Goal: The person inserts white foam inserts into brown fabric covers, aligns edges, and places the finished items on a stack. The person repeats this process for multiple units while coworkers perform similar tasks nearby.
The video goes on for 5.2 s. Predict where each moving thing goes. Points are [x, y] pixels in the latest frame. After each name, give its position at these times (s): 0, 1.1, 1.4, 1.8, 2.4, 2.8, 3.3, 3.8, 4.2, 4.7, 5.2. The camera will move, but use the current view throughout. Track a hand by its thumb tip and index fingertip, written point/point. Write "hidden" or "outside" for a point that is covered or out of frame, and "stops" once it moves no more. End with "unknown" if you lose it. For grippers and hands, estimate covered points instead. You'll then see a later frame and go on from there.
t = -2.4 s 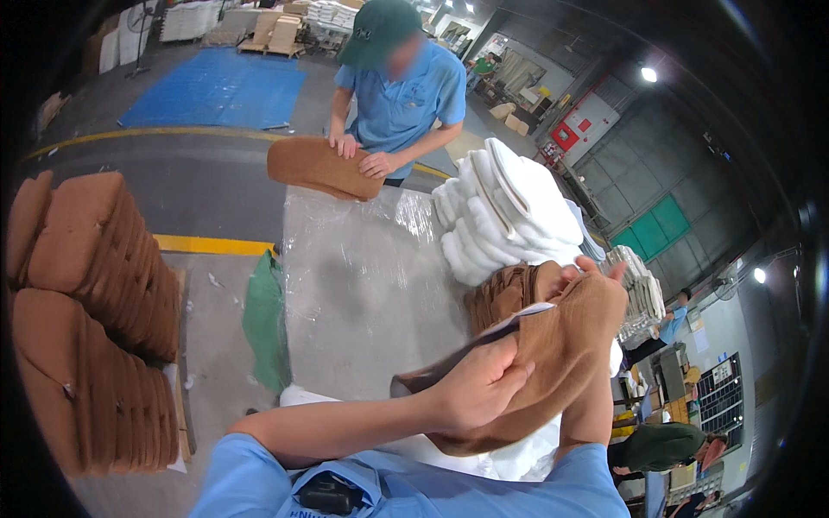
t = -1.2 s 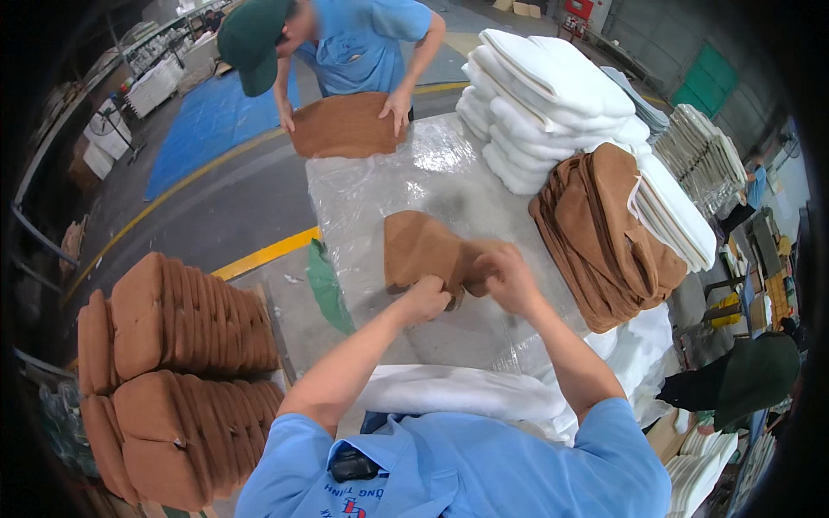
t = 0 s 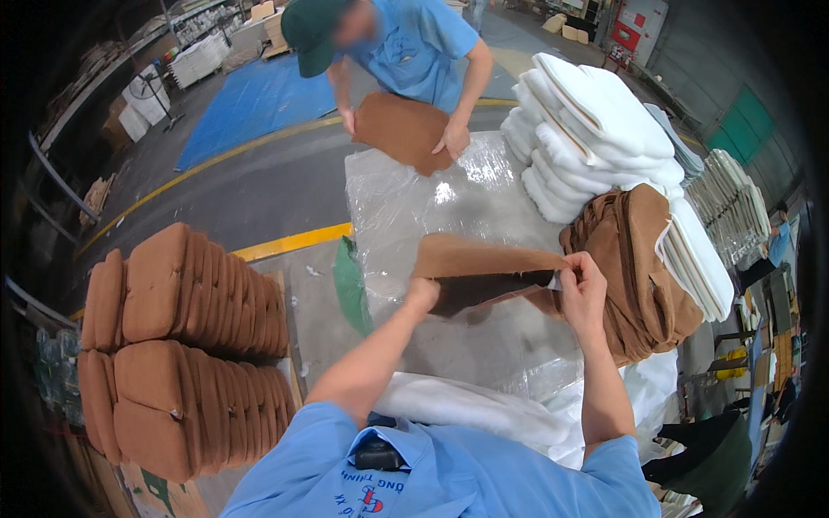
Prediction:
brown fabric cover: [490, 265] [499, 344] [498, 339] [510, 347] [526, 359] [520, 400] [490, 386] [475, 373] [446, 367] [440, 369] [450, 362]
left hand: [440, 273]/[439, 258] [419, 362]/[467, 339] [474, 336]/[486, 317] [444, 396]/[493, 361] [451, 357]/[504, 375] [442, 390]/[484, 393] [401, 405]/[437, 398] [410, 398]/[427, 388] [379, 395]/[389, 393] [384, 383]/[386, 383] [399, 401]/[406, 378]
right hand: [566, 268]/[564, 264] [562, 315]/[554, 302] [556, 324]/[552, 317] [575, 317]/[570, 302] [517, 308]/[507, 300] [444, 346]/[433, 350] [427, 356]/[421, 368] [425, 359]/[419, 370] [422, 361]/[416, 373] [399, 369]/[395, 380] [549, 367]/[535, 360]

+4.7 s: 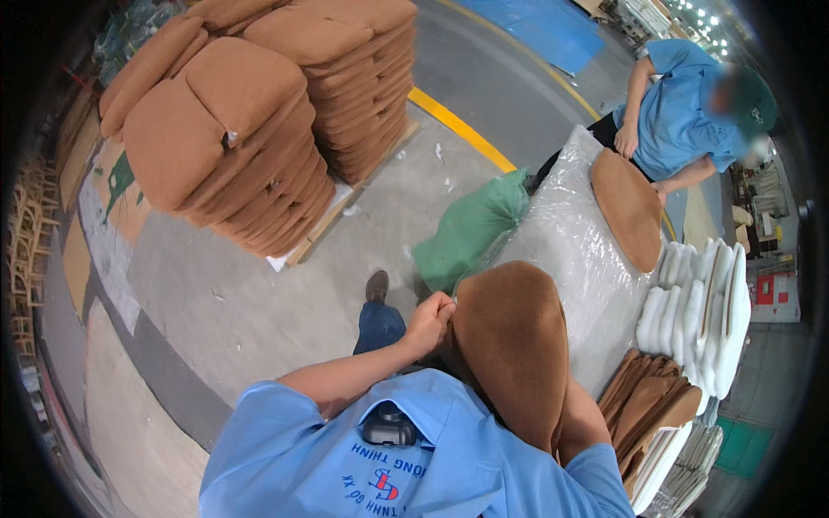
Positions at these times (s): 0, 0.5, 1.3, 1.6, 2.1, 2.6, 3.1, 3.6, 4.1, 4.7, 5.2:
brown fabric cover: [516, 347] [518, 346] [553, 359] [549, 356] [512, 360] [544, 403] [559, 440] [540, 447] [497, 402] [509, 407] [508, 400]
left hand: [454, 307]/[454, 308] [450, 335]/[470, 320] [486, 329]/[497, 312] [475, 322]/[478, 314] [456, 298]/[467, 293] [547, 299]/[557, 305] [569, 397]/[556, 393] [575, 450]/[576, 457] [533, 517]/outside [536, 430]/[528, 429] [519, 422]/[531, 422]
right hand: [491, 316]/[471, 317] [598, 431]/[586, 414] [609, 450]/[609, 445] [589, 457]/[594, 451] [553, 471]/[564, 464] [514, 478]/[534, 476] [535, 466]/[552, 469] [491, 469]/[495, 461] [514, 424]/[498, 407] [529, 440]/[514, 434] [492, 436]/[498, 431]

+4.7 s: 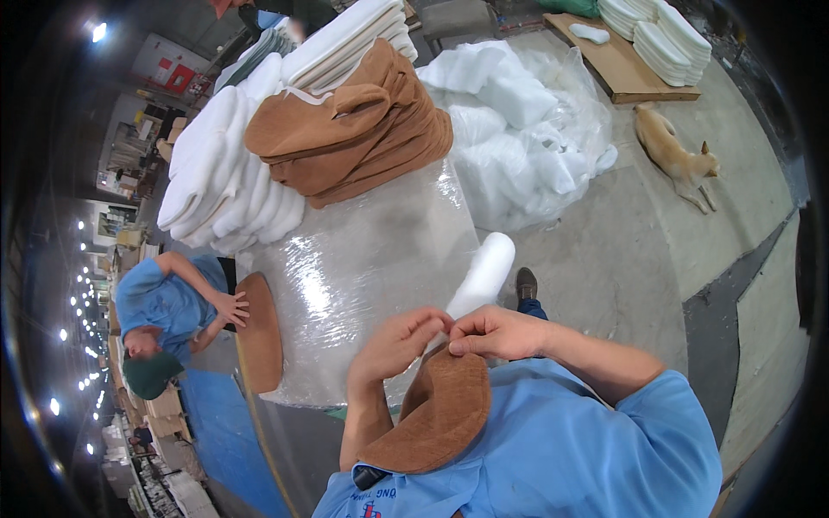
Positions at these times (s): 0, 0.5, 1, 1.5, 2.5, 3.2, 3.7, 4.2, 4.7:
brown fabric cover: [440, 414] [435, 415] [435, 425] [437, 411] [433, 360] [408, 368] [431, 343] [434, 350] [414, 362]
white foam insert: [479, 278] [479, 278] [479, 278] [479, 278] [501, 269] [432, 287] [457, 268] [453, 263] [435, 261]
left hand: [439, 326]/[448, 324] [448, 360]/[437, 349] [455, 372]/[440, 383] [459, 356]/[454, 346] [464, 322]/[478, 302] [421, 329]/[418, 310] [440, 302]/[447, 288] [440, 304]/[439, 285] [375, 361]/[383, 360]
right hand: [449, 348]/[459, 360] [481, 357]/[474, 350] [486, 378]/[479, 369] [466, 352]/[461, 362] [497, 312]/[503, 303] [433, 326]/[434, 319] [454, 298]/[454, 289] [454, 290]/[453, 285] [436, 286]/[441, 280]

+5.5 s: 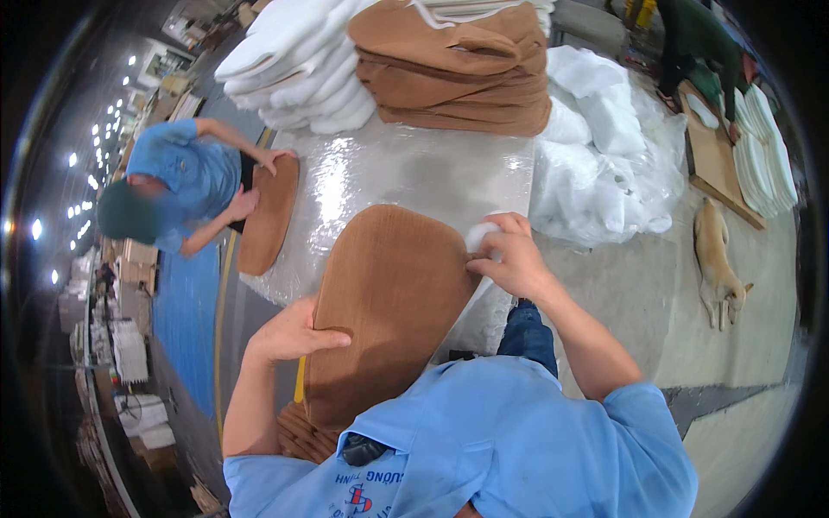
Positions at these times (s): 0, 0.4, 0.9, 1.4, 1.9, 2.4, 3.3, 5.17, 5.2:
brown fabric cover: [385, 304] [410, 290] [442, 302] [455, 344] [376, 263] [419, 184] [419, 184] [414, 175] [416, 174]
white foam insert: [481, 237] [483, 222] [443, 292] [406, 352] [442, 311] [466, 312] [459, 307] [466, 319] [467, 318]
left hand: [349, 336]/[356, 303] [319, 326]/[313, 320] [361, 342]/[363, 323] [403, 399]/[392, 374] [414, 361]/[404, 345] [425, 369]/[410, 352] [402, 360]/[391, 341] [461, 369]/[444, 326] [461, 371]/[445, 327]
right hand: [475, 267]/[485, 258] [478, 242]/[491, 237] [409, 320]/[343, 197] [462, 381]/[437, 381] [312, 187]/[320, 180] [426, 121]/[426, 103] [562, 188]/[544, 224] [462, 143]/[465, 149] [465, 139]/[467, 145]

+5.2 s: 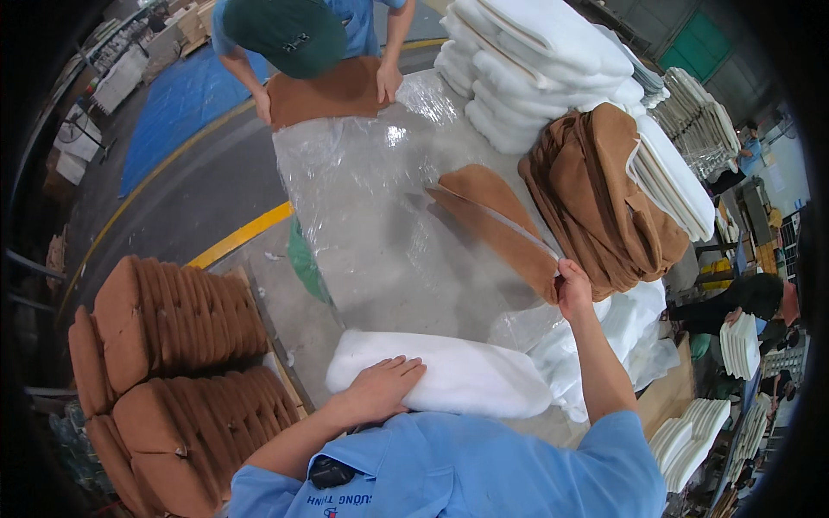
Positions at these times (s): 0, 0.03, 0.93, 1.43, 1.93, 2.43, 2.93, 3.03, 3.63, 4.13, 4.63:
brown fabric cover: [499, 227] [501, 228] [501, 251] [512, 252] [499, 253] [501, 245] [531, 263] [533, 264] [545, 216] [552, 147] [492, 133]
left hand: [405, 407]/[423, 365] [404, 407]/[423, 366] [453, 223]/[462, 231] [472, 213]/[472, 224] [488, 341]/[514, 327] [522, 301]/[526, 298] [529, 269]/[544, 253] [529, 265]/[545, 250] [489, 143]/[520, 168] [502, 108]/[519, 90] [463, 93]/[484, 74]
right hand: [559, 256]/[556, 261] [563, 256]/[560, 261] [528, 324]/[535, 325] [556, 313]/[556, 313] [542, 307]/[543, 309] [561, 304]/[558, 284] [574, 292]/[584, 261] [576, 285]/[580, 265] [618, 197]/[613, 189] [636, 105]/[622, 106] [582, 109]/[581, 98]

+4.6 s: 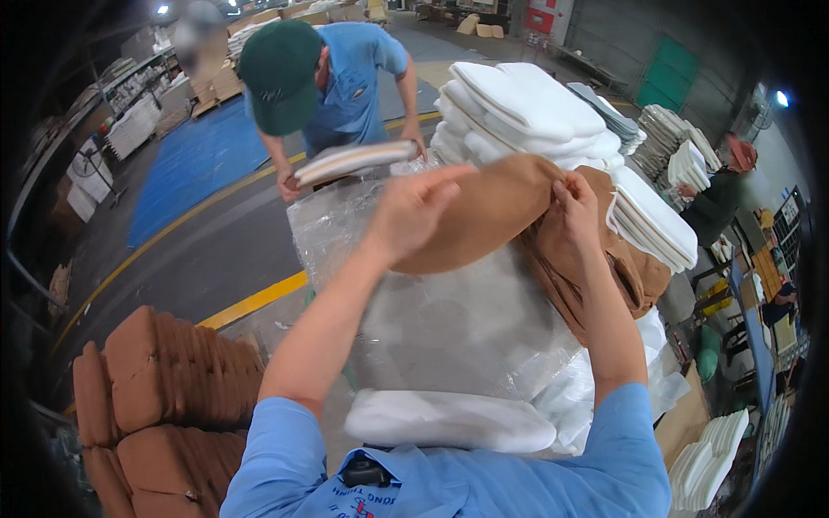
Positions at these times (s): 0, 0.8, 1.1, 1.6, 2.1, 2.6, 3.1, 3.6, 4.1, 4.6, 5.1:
brown fabric cover: [479, 214] [451, 292] [457, 294] [476, 299] [476, 299] [457, 288] [472, 293] [483, 261] [483, 261] [482, 292] [468, 291]
brown fabric cover: [615, 240] [615, 240] [615, 240] [642, 243] [483, 296] [661, 189] [629, 284] [517, 324] [483, 328] [360, 293] [251, 335]
left hand: [453, 189]/[469, 172] [444, 382]/[465, 364] [444, 384]/[464, 365] [452, 387]/[472, 368] [436, 385]/[460, 361] [460, 342]/[465, 311] [465, 358]/[466, 354] [470, 282]/[477, 285] [420, 295]/[419, 292] [258, 267]/[263, 250] [192, 300]/[192, 278]
right hand: [551, 182]/[550, 173] [465, 360]/[469, 340] [471, 350]/[474, 341] [607, 268]/[610, 266] [531, 302]/[531, 303] [702, 167]/[702, 161] [582, 302]/[585, 299] [451, 369]/[449, 359] [504, 368]/[508, 367] [514, 326]/[520, 326] [524, 296]/[522, 299]

